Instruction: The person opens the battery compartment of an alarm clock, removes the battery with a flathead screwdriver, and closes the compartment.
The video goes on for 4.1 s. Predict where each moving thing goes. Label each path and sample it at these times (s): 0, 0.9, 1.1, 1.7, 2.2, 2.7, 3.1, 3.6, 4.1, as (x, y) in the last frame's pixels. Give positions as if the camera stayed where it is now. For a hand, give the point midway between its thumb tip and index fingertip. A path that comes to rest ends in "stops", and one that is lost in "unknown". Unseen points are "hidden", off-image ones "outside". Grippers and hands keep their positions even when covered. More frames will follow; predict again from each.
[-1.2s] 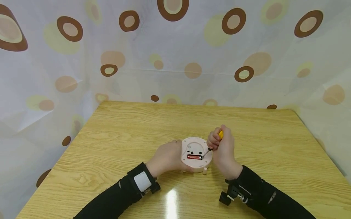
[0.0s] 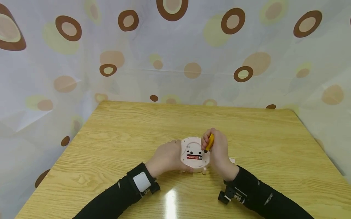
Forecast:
yellow-handled flathead screwdriver: (208, 147) (214, 146) (214, 145) (209, 143) (202, 146) (201, 146) (203, 146) (207, 144) (225, 135)
right hand: (213, 133) (226, 134) (227, 132) (222, 130) (213, 133) (212, 134) (214, 134) (221, 131) (239, 123)

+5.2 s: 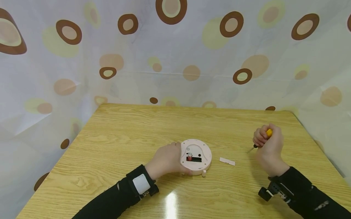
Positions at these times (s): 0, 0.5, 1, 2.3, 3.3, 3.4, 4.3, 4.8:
yellow-handled flathead screwdriver: (259, 142) (266, 146) (267, 152) (263, 156) (264, 161) stops
right hand: (268, 129) (268, 129) (266, 133) (263, 140) (264, 146) (264, 146) (264, 146) (250, 141)

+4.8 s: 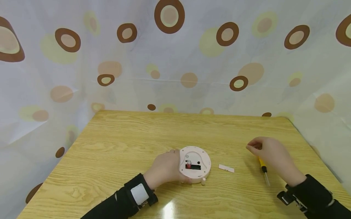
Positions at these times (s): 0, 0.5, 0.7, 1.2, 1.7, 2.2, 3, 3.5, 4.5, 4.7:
red AA battery: (189, 164) (189, 164) (189, 164) (189, 164) (189, 164) (188, 164) (188, 164) (190, 161) (208, 152) (213, 152)
right hand: (248, 147) (226, 145) (216, 146) (200, 153) (192, 161) (191, 162) (190, 163) (192, 158) (208, 149) (214, 148)

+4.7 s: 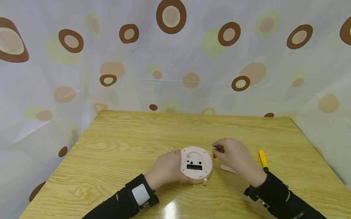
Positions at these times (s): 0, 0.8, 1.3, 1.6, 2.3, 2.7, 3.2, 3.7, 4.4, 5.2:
red AA battery: (214, 152) (236, 156) (242, 159) (244, 160) (246, 163) (246, 164) (246, 164) hidden hidden hidden
right hand: (215, 148) (235, 152) (241, 155) (243, 156) (248, 160) (247, 159) (246, 159) (247, 159) (236, 154) (228, 164)

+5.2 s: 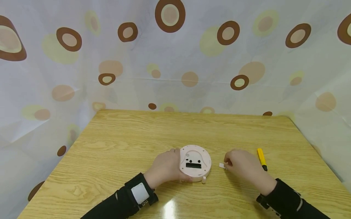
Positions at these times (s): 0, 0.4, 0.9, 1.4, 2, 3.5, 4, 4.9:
pale pink battery cover: (225, 167) (225, 167) (226, 167) (225, 167) (225, 166) hidden hidden (192, 165)
right hand: (226, 163) (226, 167) (227, 166) (228, 166) (228, 167) (215, 157) (207, 160) (198, 166)

